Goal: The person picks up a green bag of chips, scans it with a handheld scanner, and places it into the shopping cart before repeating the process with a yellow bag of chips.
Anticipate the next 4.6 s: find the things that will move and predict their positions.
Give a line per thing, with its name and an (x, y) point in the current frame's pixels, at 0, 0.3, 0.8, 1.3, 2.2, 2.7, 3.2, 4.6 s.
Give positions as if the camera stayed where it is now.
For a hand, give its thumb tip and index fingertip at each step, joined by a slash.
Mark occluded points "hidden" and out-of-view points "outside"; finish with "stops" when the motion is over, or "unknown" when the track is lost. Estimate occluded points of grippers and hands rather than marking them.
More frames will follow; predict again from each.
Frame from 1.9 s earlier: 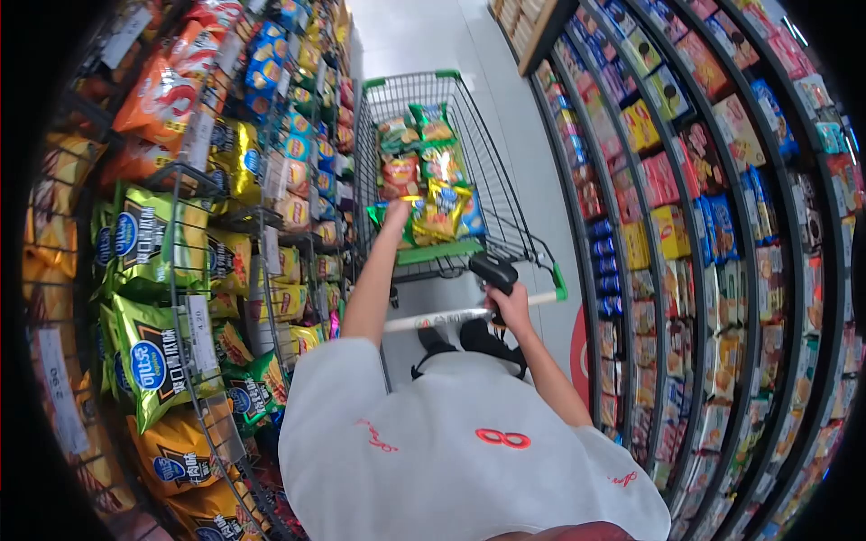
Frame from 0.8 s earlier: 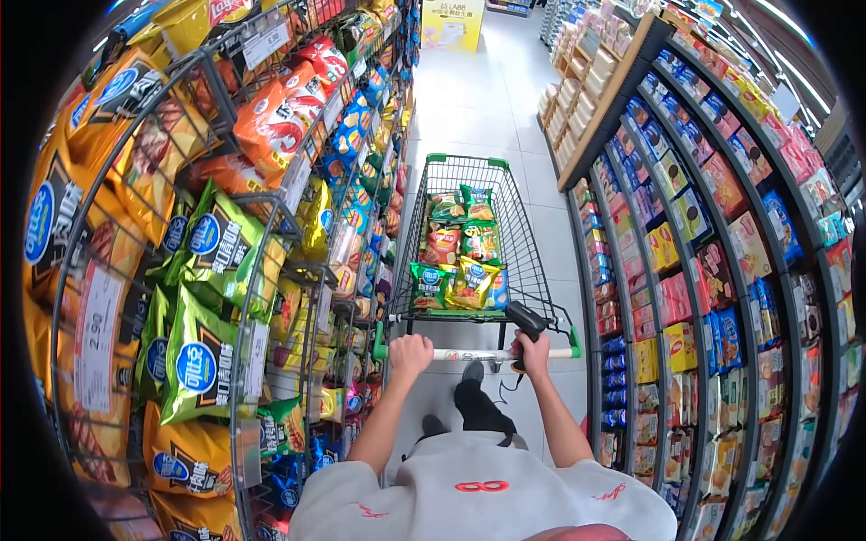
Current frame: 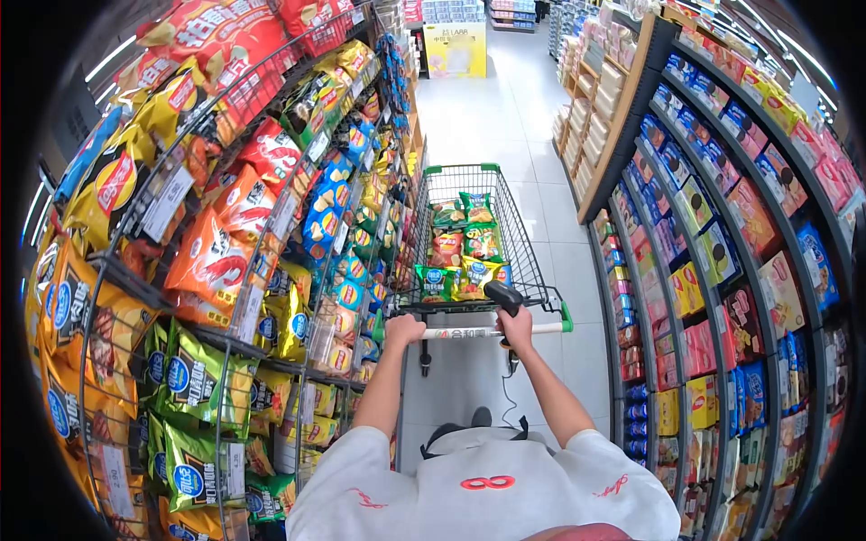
shopping cart with green trim: (470, 250) (473, 227) (467, 190) (457, 162) (468, 124) (475, 107) (478, 98) (463, 122)
black handheld barcode scanner: (503, 298) (507, 267) (502, 224) (491, 193) (501, 150) (513, 128) (524, 117) (529, 147)
left hand: (419, 327)/(412, 336) (427, 300)/(420, 306) (430, 255)/(422, 259) (423, 213)/(416, 216) (440, 163)/(436, 170) (446, 138)/(441, 145) (455, 125)/(451, 132) (444, 151)/(442, 154)
right hand: (499, 309)/(500, 313) (503, 278)/(505, 282) (498, 233)/(501, 237) (485, 200)/(487, 203) (496, 155)/(498, 160) (509, 131)/(514, 138) (522, 121)/(528, 125) (524, 154)/(528, 153)

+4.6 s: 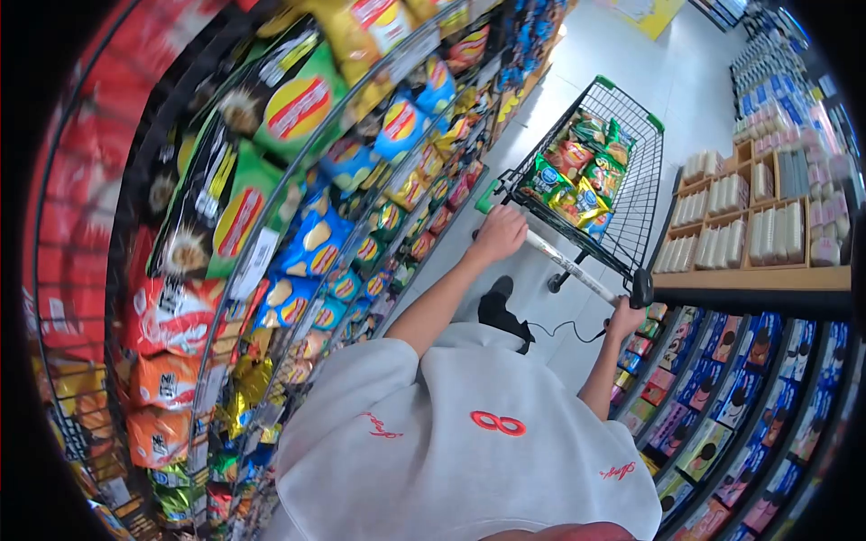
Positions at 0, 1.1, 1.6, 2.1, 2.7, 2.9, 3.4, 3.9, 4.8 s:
shopping cart with green trim: (591, 183) (533, 302) (493, 373) (433, 414) (385, 463) (377, 478) (362, 504) (359, 507) (381, 516)
black handheld barcode scanner: (640, 288) (571, 389) (534, 441) (508, 485) (442, 516) (427, 525) outside outside (399, 539)
left hand: (526, 226)/(519, 227) (435, 333)/(429, 328) (406, 393)/(401, 392) (380, 446)/(376, 445) (334, 472)/(331, 471) (324, 479)/(322, 478) (311, 503)/(309, 501) (306, 515)/(304, 514) (317, 491)/(315, 485)
right hand: (625, 295)/(632, 294) (554, 398)/(562, 395) (520, 447)/(528, 445) (493, 485)/(499, 483) (432, 517)/(435, 517) (416, 525)/(423, 526) outside outside (390, 539)/(397, 540)

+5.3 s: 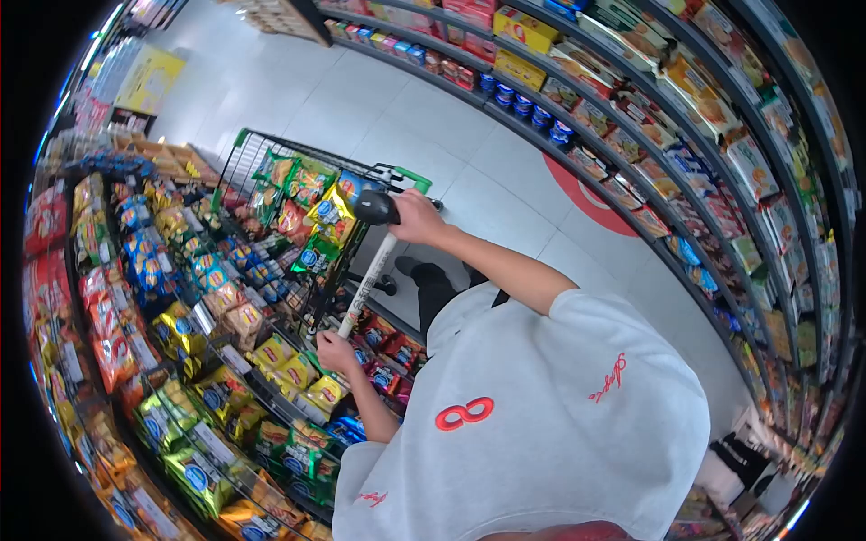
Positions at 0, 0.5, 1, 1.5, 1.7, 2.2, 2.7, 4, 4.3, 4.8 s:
shopping cart with green trim: (311, 216) (316, 255) (349, 321) (416, 376) (438, 402) (495, 413) (555, 405) (641, 438) (647, 438) (631, 418)
black handheld barcode scanner: (376, 207) (416, 242) (460, 260) (526, 310) (554, 342) (587, 356) (629, 362) (699, 391) (701, 411) (693, 406)
left hand: (325, 330)/(329, 333) (352, 360)/(357, 364) (387, 388)/(392, 390) (441, 420)/(443, 420) (464, 430)/(466, 430) (504, 446)/(504, 444) (552, 445)/(550, 445) (639, 468)/(636, 468) (642, 471)/(641, 473) (638, 468)/(631, 468)
right hand: (392, 225)/(392, 211) (429, 259)/(436, 249) (469, 280)/(472, 270) (534, 323)/(534, 311) (557, 353)/(557, 340) (591, 367)/(593, 353) (631, 373)/(636, 358) (694, 398)/(698, 391) (698, 418)/(702, 412) (691, 414)/(694, 410)

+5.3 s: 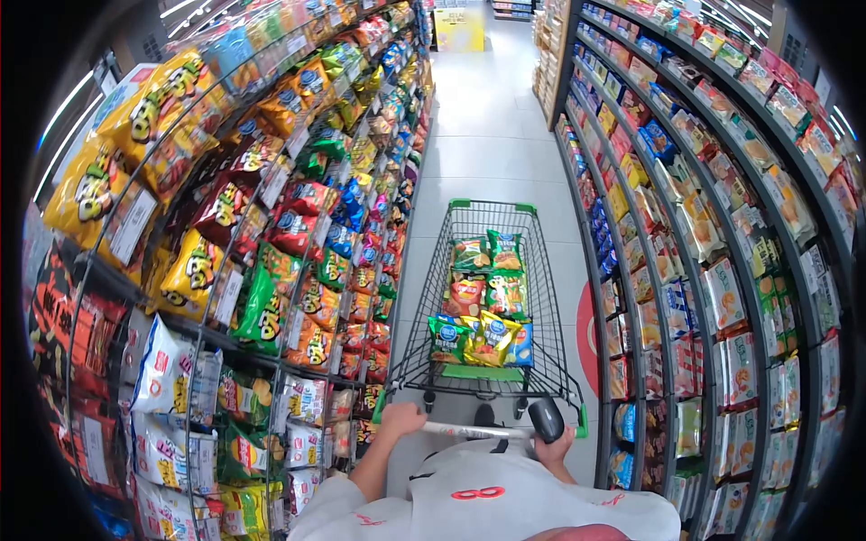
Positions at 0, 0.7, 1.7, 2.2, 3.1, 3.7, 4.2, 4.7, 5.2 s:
shopping cart with green trim: (487, 308) (495, 219) (476, 160) (472, 146) (473, 108) (477, 96) (473, 85) (468, 76) (463, 70)
black handheld barcode scanner: (547, 419) (554, 280) (534, 204) (517, 188) (491, 147) (496, 126) (507, 106) (510, 94) (504, 84)
left hand: (425, 416)/(415, 419) (447, 284)/(441, 292) (311, 36)/(310, 7) (345, 23)/(345, 5) (412, 0)/outside (444, 123)/(441, 129) (456, 113)/(451, 119) (459, 96)/(456, 102) (456, 89)/(454, 91)
right hand: (535, 437)/(545, 429) (550, 295)/(555, 289) (532, 214)/(538, 214) (514, 198)/(519, 198) (490, 152)/(496, 153) (496, 129)/(503, 131) (505, 109)/(509, 111) (506, 97)/(510, 99) (501, 87)/(504, 88)

